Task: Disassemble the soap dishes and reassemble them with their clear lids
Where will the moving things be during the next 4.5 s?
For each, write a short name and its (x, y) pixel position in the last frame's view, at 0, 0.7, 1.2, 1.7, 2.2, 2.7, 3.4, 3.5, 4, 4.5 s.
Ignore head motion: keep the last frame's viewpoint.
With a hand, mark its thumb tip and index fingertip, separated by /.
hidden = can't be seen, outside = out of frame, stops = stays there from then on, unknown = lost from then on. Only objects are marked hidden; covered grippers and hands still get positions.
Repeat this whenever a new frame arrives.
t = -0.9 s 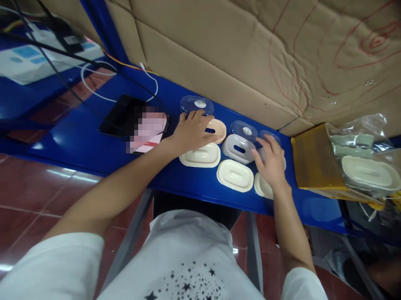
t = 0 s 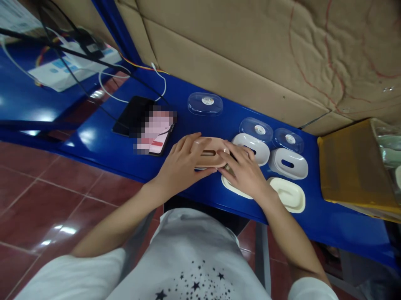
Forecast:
clear lid with sticker: (205, 104) (205, 104) (205, 104) (205, 104) (205, 104) (205, 104) (205, 104) (205, 104) (207, 103) (216, 147)
left hand: (214, 167)/(211, 140) (200, 168)/(206, 156) (204, 166)/(205, 146) (206, 160)/(205, 139) (204, 164)/(204, 143) (203, 164)/(205, 145) (207, 165)/(207, 142) (210, 153)/(212, 132) (216, 119)/(213, 94) (223, 157)/(221, 132)
right hand: (222, 167)/(216, 152) (216, 171)/(210, 163) (219, 166)/(212, 155) (224, 161)/(216, 151) (222, 163)/(215, 155) (222, 164)/(216, 156) (219, 165)/(217, 158) (219, 164)/(218, 158) (222, 163)/(219, 157) (240, 153)/(230, 138)

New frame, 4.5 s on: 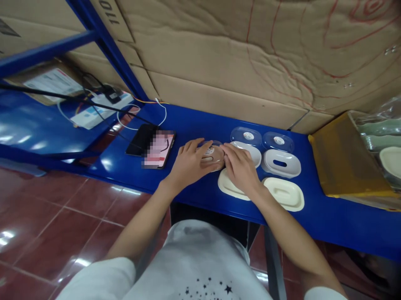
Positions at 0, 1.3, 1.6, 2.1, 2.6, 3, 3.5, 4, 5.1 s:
peach soap dish tray: (208, 158) (207, 160) (207, 160) (208, 160) (208, 160) (207, 159) (207, 159) (208, 158) (197, 147)
clear lid with sticker: (208, 155) (206, 157) (206, 157) (207, 157) (207, 157) (207, 157) (207, 156) (208, 156) (198, 145)
cream soap dish base: (236, 185) (236, 185) (236, 185) (236, 185) (236, 185) (236, 185) (236, 185) (236, 185) (241, 174)
left hand: (216, 164)/(211, 142) (210, 172)/(211, 153) (210, 172)/(211, 152) (211, 173)/(211, 152) (212, 172)/(212, 152) (211, 171)/(213, 154) (208, 170)/(207, 152) (212, 169)/(208, 151) (234, 184)/(240, 168)
right hand: (228, 157)/(219, 146) (219, 168)/(210, 157) (219, 168)/(209, 156) (219, 167)/(209, 155) (220, 166)/(211, 155) (220, 167)/(212, 156) (219, 168)/(210, 156) (219, 166)/(211, 153) (250, 162)/(248, 147)

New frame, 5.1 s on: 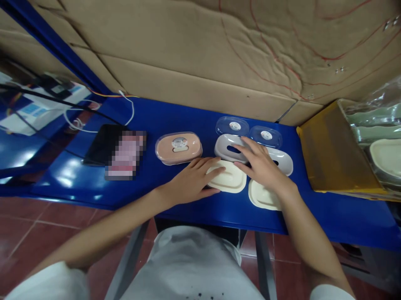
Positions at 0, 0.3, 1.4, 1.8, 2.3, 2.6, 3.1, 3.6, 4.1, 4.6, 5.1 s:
grey soap dish tray: (232, 149) (233, 145) (218, 159) (216, 157) (216, 157) (216, 156) (216, 157) (215, 156) (214, 159) stops
clear lid with sticker: (232, 127) (232, 127) (232, 127) (232, 127) (232, 127) (232, 127) (232, 127) (235, 129) (240, 149) (221, 166) (220, 167)
left hand: (219, 189)/(224, 170) (217, 185)/(226, 165) (214, 176)/(218, 155) (214, 174)/(219, 151) (214, 174)/(218, 150) (215, 174)/(218, 151) (215, 174)/(224, 159) (213, 173)/(222, 159) (213, 172)/(218, 151) (212, 176)/(219, 152) (208, 179)/(218, 154)
right hand: (235, 163)/(233, 146) (236, 160)/(237, 142) (226, 177)/(219, 162) (226, 176)/(218, 156) (227, 174)/(216, 157) (226, 175)/(216, 155) (240, 142)/(240, 121) (236, 139)/(235, 120) (238, 163)/(241, 141) (225, 181)/(225, 156) (225, 184)/(221, 158)

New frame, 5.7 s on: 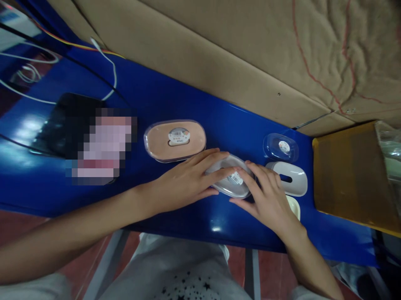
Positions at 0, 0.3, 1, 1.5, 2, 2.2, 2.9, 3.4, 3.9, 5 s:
grey soap dish tray: (229, 178) (227, 172) (232, 168) (228, 160) (222, 138) stops
grey soap dish tray: (288, 178) (288, 178) (286, 179) (277, 173) (263, 171) (265, 172) (249, 189) (246, 190) (241, 182) (239, 180)
clear lid with sticker: (230, 176) (227, 170) (233, 166) (229, 158) (223, 136) stops
cream soap dish base: (289, 209) (289, 209) (289, 209) (271, 205) (247, 204) (248, 202) (250, 191) (247, 190) (242, 183) hidden
left hand: (215, 189)/(235, 169) (215, 184)/(233, 167) (220, 180)/(232, 165) (217, 171)/(232, 156) (224, 211)/(238, 196) (223, 205)/(232, 191) (227, 200)/(238, 175) (225, 202)/(235, 180) (222, 194)/(233, 174) (223, 192)/(235, 172)
right hand: (232, 199)/(237, 166) (232, 192)/(237, 163) (283, 182)/(290, 154) (269, 185)/(274, 160) (258, 186)/(262, 158) (263, 187)/(269, 159) (251, 208)/(250, 173) (248, 209)/(243, 176) (241, 197)/(238, 175) (261, 169)/(270, 146)

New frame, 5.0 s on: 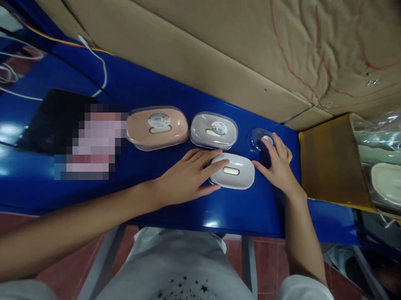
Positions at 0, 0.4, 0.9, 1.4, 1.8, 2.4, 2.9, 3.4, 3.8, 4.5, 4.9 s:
clear lid with sticker: (264, 142) (261, 150) (252, 158) (234, 167) (232, 168) (229, 167) (229, 169) (228, 168) (231, 169) (233, 169) (231, 165)
left hand: (217, 183)/(228, 164) (215, 182)/(226, 162) (216, 181)/(228, 152) (217, 184)/(227, 154) (217, 183)/(227, 157) (216, 182)/(225, 158) (215, 184)/(224, 161) (214, 183)/(226, 160) (212, 182)/(229, 159) (208, 179)/(223, 163) (207, 176)/(220, 160)
right hand: (253, 161)/(260, 140) (255, 165)/(265, 140) (249, 176)/(256, 146) (236, 187)/(239, 155) (233, 190)/(235, 158) (228, 188)/(232, 156) (229, 188)/(231, 158) (227, 186)/(228, 157) (225, 192)/(228, 160) (234, 199)/(238, 156) (238, 190)/(245, 149)

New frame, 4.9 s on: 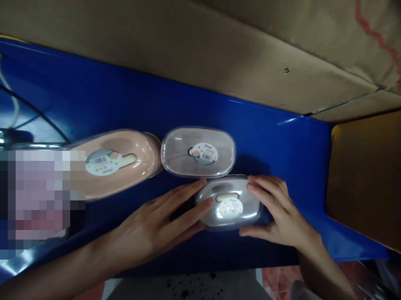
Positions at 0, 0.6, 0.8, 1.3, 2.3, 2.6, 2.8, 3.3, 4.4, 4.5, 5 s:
peach soap dish tray: (113, 163) (113, 163) (113, 163) (113, 163) (113, 163) (113, 163) (113, 163) (144, 192) (147, 197) (155, 196) (158, 210)
grey soap dish tray: (228, 202) (231, 200) (231, 201) (230, 200) (232, 207) (239, 199) (241, 199) (237, 199) stops
clear lid with sticker: (108, 163) (108, 163) (108, 163) (105, 166) (115, 118) (140, 114) (135, 120) (116, 130) stops
clear lid with sticker: (229, 204) (232, 202) (232, 201) (231, 199) (235, 207) (241, 199) (244, 200) (239, 202) stops
left hand: (196, 222)/(212, 203) (199, 220)/(212, 204) (202, 221)/(213, 203) (176, 187)/(180, 164) (148, 146)/(136, 102) (159, 124)/(153, 102) (157, 138)/(156, 99) (157, 214)/(156, 180) (170, 213)/(159, 170) (169, 217)/(162, 179) (161, 240)/(158, 217)
right hand: (240, 231)/(249, 185) (276, 206)/(272, 168) (275, 185)/(274, 162) (256, 204)/(256, 175) (236, 211)/(236, 185) (242, 203)/(244, 177) (245, 199)/(247, 175) (275, 174)/(272, 150) (317, 180)/(301, 161) (319, 186)/(305, 165) (294, 239)/(304, 224)

